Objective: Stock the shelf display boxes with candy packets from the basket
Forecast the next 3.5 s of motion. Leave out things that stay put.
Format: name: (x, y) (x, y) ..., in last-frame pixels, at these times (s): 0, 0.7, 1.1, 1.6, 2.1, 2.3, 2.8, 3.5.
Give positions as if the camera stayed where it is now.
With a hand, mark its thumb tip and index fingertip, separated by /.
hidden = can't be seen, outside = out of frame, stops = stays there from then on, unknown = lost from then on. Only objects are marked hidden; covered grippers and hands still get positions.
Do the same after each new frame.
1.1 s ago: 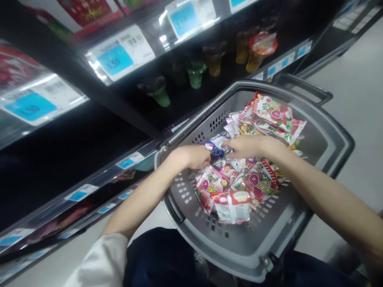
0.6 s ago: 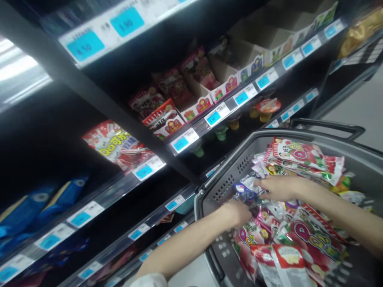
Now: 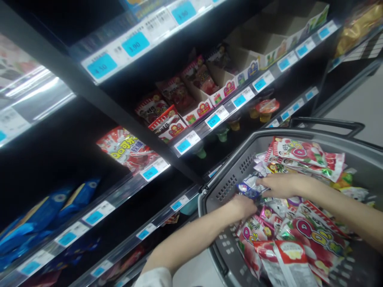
red strawberry QQ candy packet: hidden (246, 167) (241, 157) (248, 155) (254, 151) (256, 155) (253, 170) (254, 170)
left hand: (247, 212)/(247, 217) (229, 160)/(230, 157) (225, 160)/(224, 155) (238, 162)/(234, 180) (242, 167)/(245, 173) (238, 162)/(235, 149) (257, 190)/(245, 154) (258, 197)/(246, 151)
right hand: (266, 194)/(259, 187) (254, 155)/(248, 176) (247, 167)/(246, 166) (262, 139)/(261, 146) (271, 130)/(269, 138) (267, 134)/(266, 143) (253, 150)/(251, 153) (253, 149)/(254, 148)

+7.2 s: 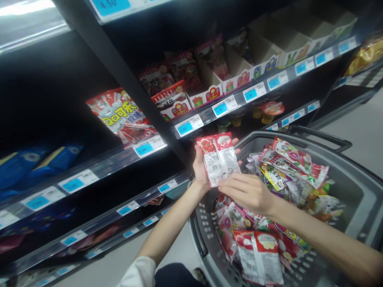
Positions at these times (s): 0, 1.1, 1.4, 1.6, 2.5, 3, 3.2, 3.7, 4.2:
red strawberry QQ candy packet: (219, 159) (219, 160) (218, 160) (218, 160) (216, 157) (233, 143) (236, 146) (239, 148) (244, 149)
left hand: (197, 142)/(232, 138) (194, 142)/(232, 139) (195, 143)/(232, 139) (194, 143)/(233, 140) (194, 145)/(224, 136) (231, 152)/(220, 134) (237, 159)/(223, 135) (243, 167)/(223, 134) (236, 166)/(239, 145)
right hand: (225, 190)/(219, 190) (224, 190)/(218, 191) (224, 191)/(219, 191) (224, 191)/(218, 193) (223, 183)/(216, 170) (242, 154)/(240, 145) (244, 150)/(240, 150) (244, 148)/(243, 152) (238, 160)/(244, 144)

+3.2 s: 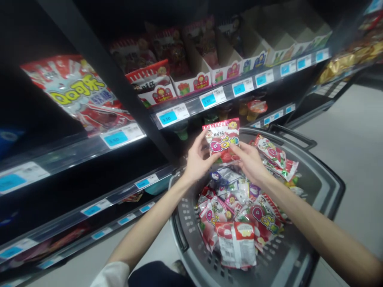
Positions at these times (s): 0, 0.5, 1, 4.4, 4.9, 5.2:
left hand: (223, 153)/(210, 128) (228, 161)/(210, 127) (221, 160)/(226, 140) (217, 194)/(219, 189) (215, 211)/(215, 211) (212, 216)/(218, 218)
right hand: (229, 144)/(226, 144) (230, 142)/(229, 147) (223, 154)/(230, 138) unknown

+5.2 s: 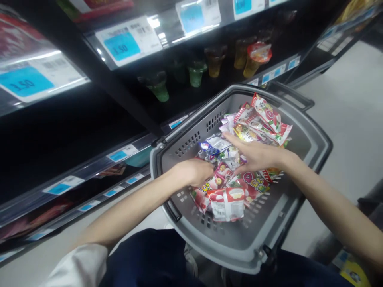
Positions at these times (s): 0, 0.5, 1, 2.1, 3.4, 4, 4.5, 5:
pink peach QQ candy packet: (207, 187) (205, 184) (220, 152) (227, 153) (227, 146) (218, 146) stops
left hand: (202, 183)/(208, 184) (205, 171)/(208, 175) (214, 140)/(218, 145) (223, 139)/(221, 145) (222, 144)/(221, 139) (219, 133)/(219, 137) (223, 134)/(221, 138) (225, 137)/(224, 139)
right hand: (234, 174)/(223, 134) (221, 179)/(215, 162) (226, 148)/(223, 146) (236, 129)/(228, 144) (232, 135)/(230, 134) (229, 137)/(224, 125) (232, 134)/(222, 135) (230, 135)/(224, 139)

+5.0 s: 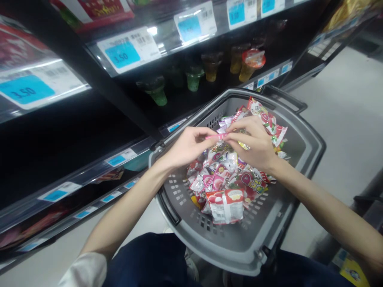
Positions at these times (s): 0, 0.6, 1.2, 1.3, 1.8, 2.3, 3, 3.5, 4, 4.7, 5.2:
pink peach QQ candy packet: (219, 148) (221, 142) (221, 147) (221, 148) (220, 152) (222, 154) (232, 130) (233, 129) (233, 126) (230, 136) (243, 122)
left hand: (223, 139)/(222, 141) (217, 128)/(216, 133) (218, 131)/(214, 134) (219, 133)/(214, 135) (218, 133)/(211, 140) (222, 140)/(212, 143) (222, 152)/(220, 132) (219, 155)/(217, 130) (214, 144)/(217, 123) (220, 136)/(216, 139) (213, 136)/(211, 140)
right hand: (228, 138)/(223, 141) (230, 134)/(234, 109) (227, 138)/(238, 148) (227, 138)/(237, 148) (224, 144)/(231, 149) (224, 147)/(230, 150) (242, 119)/(251, 135) (244, 116)/(247, 131) (245, 114)/(250, 126) (245, 116)/(247, 119) (256, 109)/(257, 110)

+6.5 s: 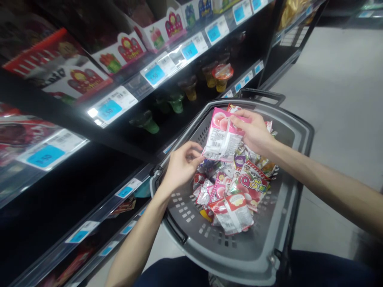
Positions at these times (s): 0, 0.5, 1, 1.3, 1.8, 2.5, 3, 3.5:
pink peach QQ candy packet: (223, 134) (222, 136) (219, 141) (207, 137) (176, 130) (161, 129) (212, 150) (203, 148)
left hand: (205, 157)/(202, 151) (204, 159)/(201, 153) (195, 161)/(214, 140) (192, 157)/(200, 133) (184, 141)/(180, 127) (183, 146)/(180, 131) (197, 168)/(209, 136) (199, 165)/(193, 128)
right hand: (227, 115)/(233, 118) (226, 118)/(231, 120) (223, 118)/(223, 118) (217, 105)/(203, 113) (211, 119)/(193, 118) (207, 135)/(202, 140) (197, 168)/(196, 145) (198, 176)/(192, 148)

